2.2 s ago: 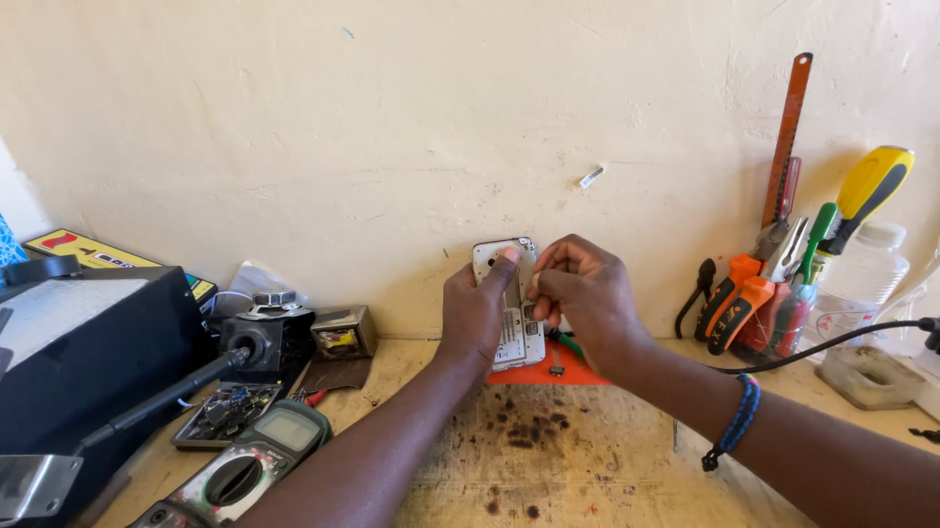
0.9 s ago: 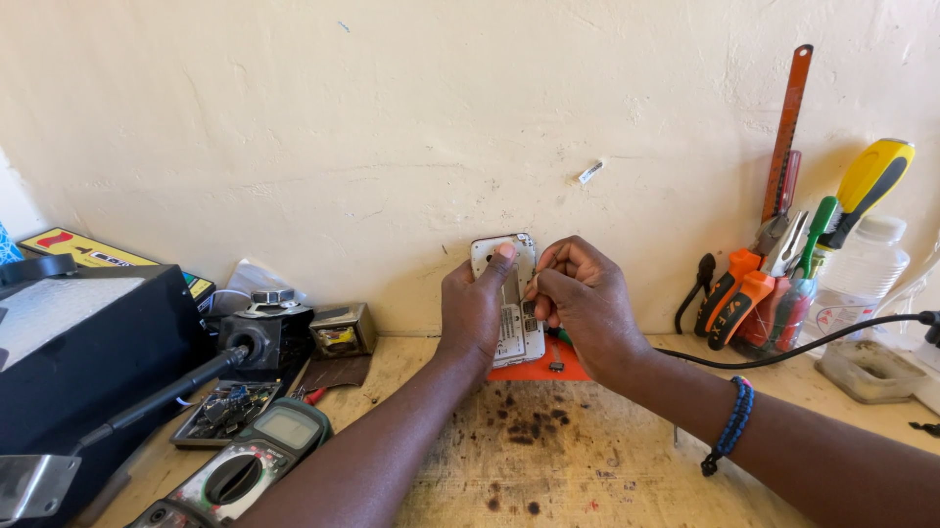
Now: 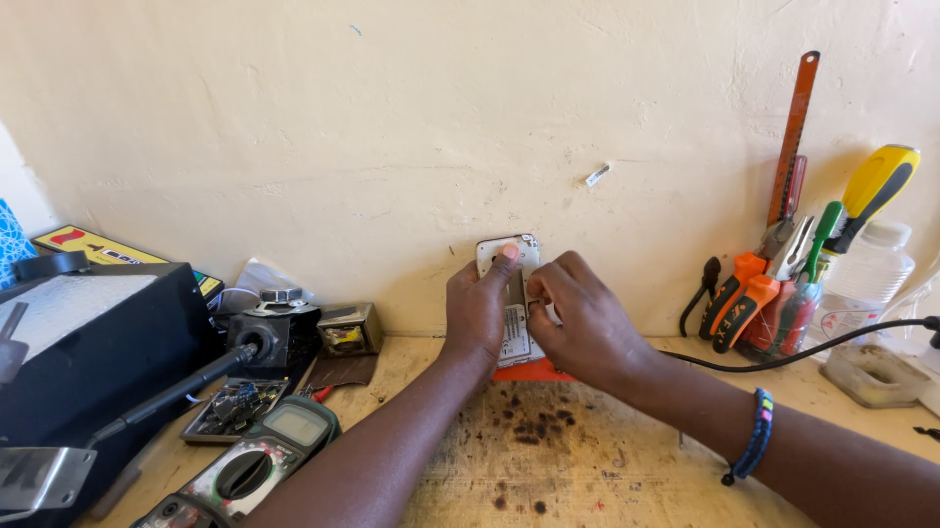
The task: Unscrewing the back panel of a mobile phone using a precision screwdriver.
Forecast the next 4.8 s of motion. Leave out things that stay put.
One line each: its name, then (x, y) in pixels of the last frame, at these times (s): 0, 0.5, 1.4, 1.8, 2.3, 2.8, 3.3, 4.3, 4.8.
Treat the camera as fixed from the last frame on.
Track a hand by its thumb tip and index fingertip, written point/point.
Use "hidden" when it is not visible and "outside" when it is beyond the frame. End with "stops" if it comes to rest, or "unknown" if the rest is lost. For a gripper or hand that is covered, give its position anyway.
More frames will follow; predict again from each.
metal tweezers: (681, 437) (681, 437) (681, 437) (681, 437) (657, 407) (584, 228) (589, 272) (588, 286) (595, 285)
left hand: (520, 239)/(524, 253) (520, 244)/(525, 256) (540, 256)/(541, 265) (547, 268)/(545, 268) (545, 263)/(544, 264) (530, 257)/(531, 263) (531, 242)/(531, 255) (547, 250)/(540, 265) (553, 258)/(541, 268)
right hand: (539, 305)/(533, 298) (527, 312)/(536, 313) (622, 322)/(615, 338) (640, 328)/(640, 341) (691, 392)/(678, 387) (553, 272)/(544, 253) (551, 298)/(549, 283) (544, 308)/(540, 299) (551, 310)/(545, 296)

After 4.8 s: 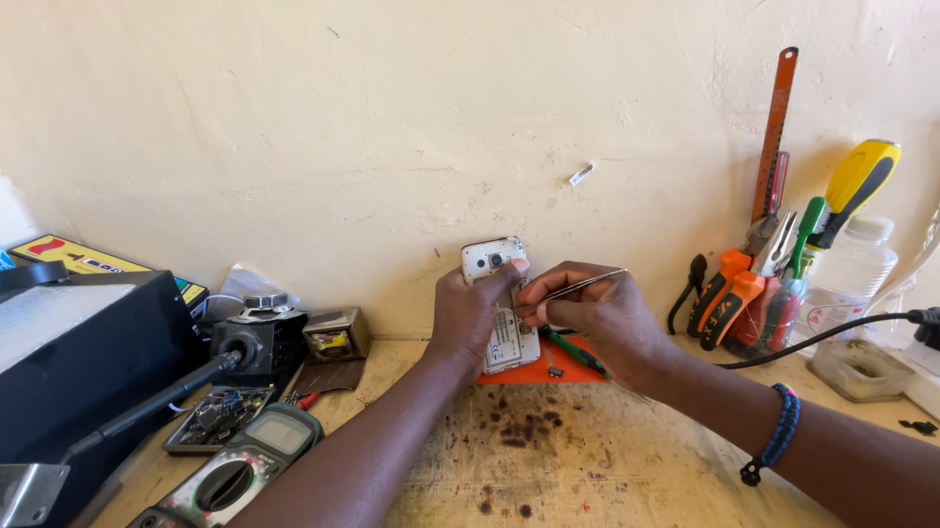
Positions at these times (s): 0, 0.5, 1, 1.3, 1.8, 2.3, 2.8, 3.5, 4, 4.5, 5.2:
white mobile phone: (504, 305) (504, 305) (506, 305) (507, 306) (537, 288) (496, 296) (510, 304) (497, 300) (500, 307) (504, 317) (496, 318)
green precision screwdriver: (582, 356) (582, 356) (582, 356) (582, 356) hidden hidden hidden hidden (578, 326) (605, 256) (588, 244)
metal tweezers: (574, 287) (582, 291) (586, 287) (589, 286) (588, 279) (587, 271) hidden hidden (660, 376) stops
left hand: (534, 260)/(523, 271) (535, 259)/(522, 268) (537, 265)/(525, 273) (538, 265)/(527, 275) (576, 279)/(557, 284) (515, 246)/(505, 258) (520, 251)/(517, 262) (516, 252)/(523, 258) (525, 262)/(532, 263) (518, 272)/(539, 264) (501, 234)/(520, 251)
right hand: (533, 313)/(527, 299) (520, 309)/(520, 303) (524, 306)/(520, 306) (524, 305)/(520, 306) (509, 376)/(503, 363) (532, 263)/(530, 302) (530, 299)/(528, 294) (644, 350)/(658, 353) (577, 339)/(590, 335) (583, 291)/(592, 197) (575, 247)/(584, 187)

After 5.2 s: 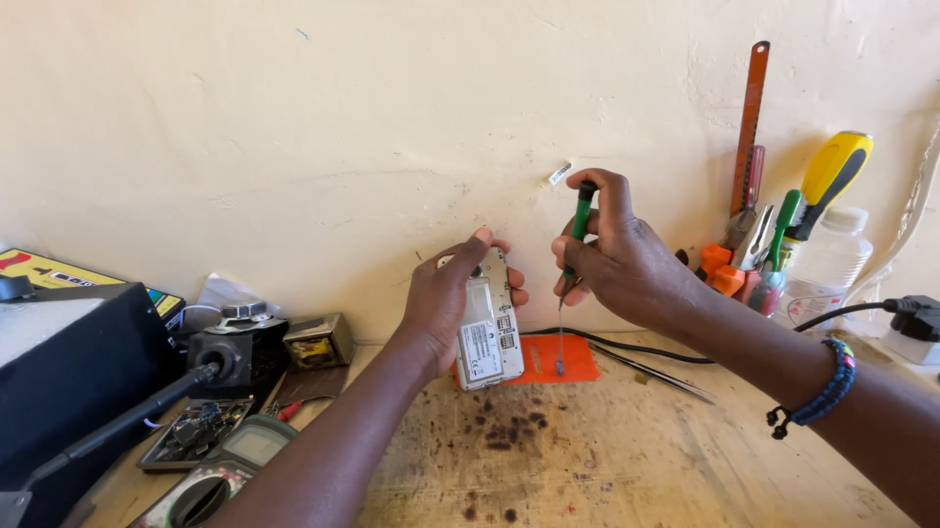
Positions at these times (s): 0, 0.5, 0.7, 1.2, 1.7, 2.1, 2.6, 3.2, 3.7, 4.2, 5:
white mobile phone: (486, 318) (498, 335) (507, 341) (501, 343) (494, 325) (476, 307) (478, 310) (457, 311) (496, 332) (518, 308) (485, 329)
green precision screwdriver: (574, 242) (586, 237) (580, 243) (579, 259) (576, 305) (573, 322) (564, 280) (529, 204) (329, 278) (333, 292) (353, 200)
thin metal needle: (560, 340) (571, 332) (562, 333) (552, 345) (540, 316) (532, 294) (516, 256) (494, 202) hidden hidden (277, 300)
left hand: (489, 233)/(509, 249) (532, 266)/(540, 278) (553, 295)/(552, 291) (539, 302)/(541, 303) (524, 274)/(527, 280) (494, 253)/(504, 256) (505, 263)/(507, 259) (462, 258)/(469, 256) (454, 263)/(463, 255) (429, 293)/(436, 285) (471, 275)/(475, 270)
right hand: (563, 244)/(570, 183) (572, 235)/(589, 182) (566, 242)/(586, 189) (586, 284)/(565, 283) (554, 351)/(551, 336) (563, 366)/(558, 351) (541, 313)/(539, 301) (512, 217)/(526, 235) (341, 292)/(354, 292) (350, 294)/(358, 301) (340, 203)/(364, 220)

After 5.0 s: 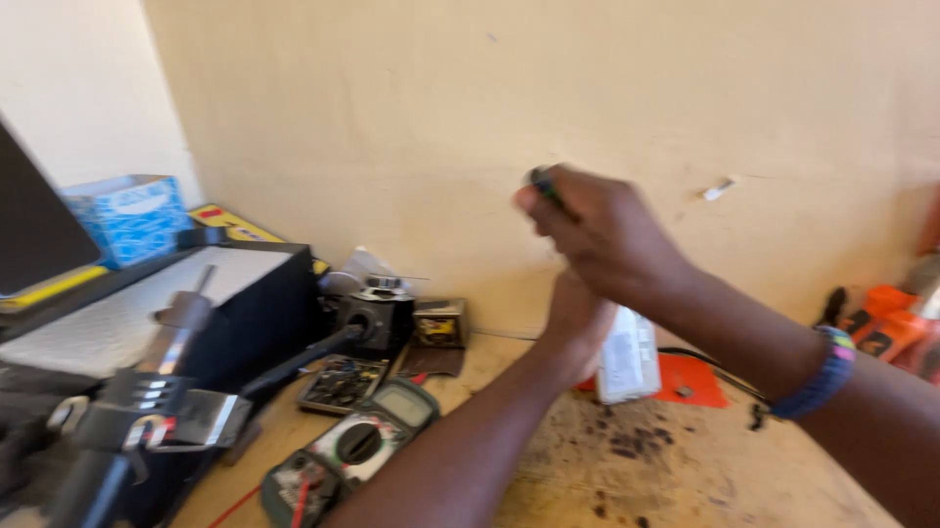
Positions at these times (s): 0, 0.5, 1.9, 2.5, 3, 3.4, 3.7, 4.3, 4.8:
white mobile phone: (626, 340) (629, 337) (655, 346) (656, 350) (656, 351) (658, 351) stops
green precision screwdriver: (548, 194) (745, 268) (737, 231) (736, 234) (732, 239) (742, 242) (769, 265) (772, 263) (777, 257)
left hand: (620, 283)/(621, 279) (671, 278)/(667, 288) (683, 265)/(689, 277) (681, 265)/(689, 279) (681, 265)/(688, 279) (683, 265)/(690, 281) stops
right hand: (524, 196)/(537, 215) (716, 267)/(752, 218) (706, 213)/(742, 228) (733, 238)/(714, 222) (726, 218)/(709, 211) (705, 237)/(712, 217) (763, 240)/(765, 238) (775, 232)/(777, 235) (769, 245)/(782, 227)

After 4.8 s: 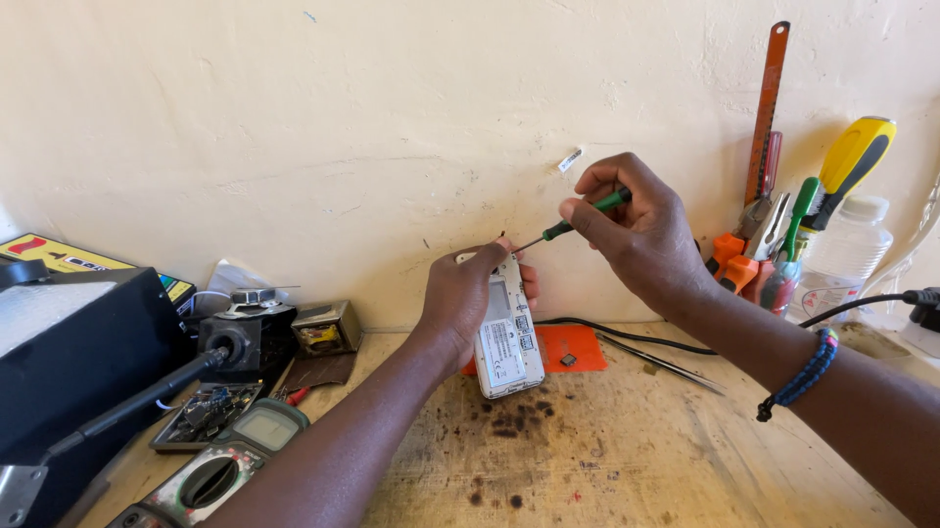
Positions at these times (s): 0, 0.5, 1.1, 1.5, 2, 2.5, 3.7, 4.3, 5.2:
white mobile phone: (504, 324) (503, 323) (503, 323) (502, 322) (503, 322) (502, 322) (502, 322) (502, 322) (512, 362)
green precision screwdriver: (577, 219) (572, 216) (571, 217) (560, 219) (561, 219) (564, 220) (561, 212) (570, 216) (578, 276)
left hand: (508, 243)/(525, 256) (509, 241)/(525, 255) (509, 240)/(529, 255) (508, 243)/(526, 257) (509, 240)/(526, 256) (510, 242)/(525, 255) (510, 242)/(527, 256) (508, 241)/(526, 254) (553, 284)/(566, 315)
right hand: (569, 208)/(577, 191) (562, 214)/(571, 182) (561, 221)/(558, 189) (567, 226)/(548, 198) (550, 222)/(543, 205) (547, 218)/(544, 205) (564, 225)/(552, 194) (575, 228)/(560, 201) (574, 276)/(557, 258)

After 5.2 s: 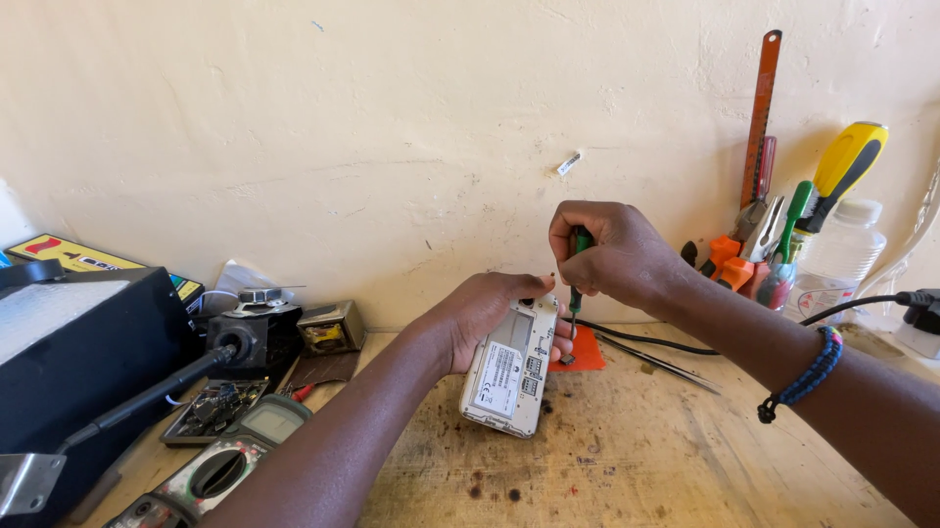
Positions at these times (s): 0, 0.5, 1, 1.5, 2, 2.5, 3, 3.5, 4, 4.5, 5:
white mobile phone: (514, 362) (513, 364) (508, 347) (508, 320) (504, 321) stops
green precision screwdriver: (579, 279) (577, 276) (582, 255) (564, 231) (552, 253) (544, 263) (542, 261) (541, 253) (544, 259) (544, 255) (574, 259)
left hand: (554, 286)/(567, 316) (558, 291)/(568, 322) (546, 274)/(560, 300) (492, 219)/(537, 242) (465, 224)/(528, 240) (457, 224)/(525, 242) (457, 228)/(526, 246) (455, 228)/(525, 246) (454, 225)/(525, 244) stops
right hand: (576, 278)/(559, 261) (577, 278)/(558, 260) (584, 260)/(564, 236) (567, 242)/(558, 217) (556, 260)/(541, 240) (538, 243)/(517, 227) (537, 258)/(505, 232) (535, 266)/(506, 228) (534, 251)/(523, 245) (547, 261)/(530, 250) (572, 260)/(556, 254)

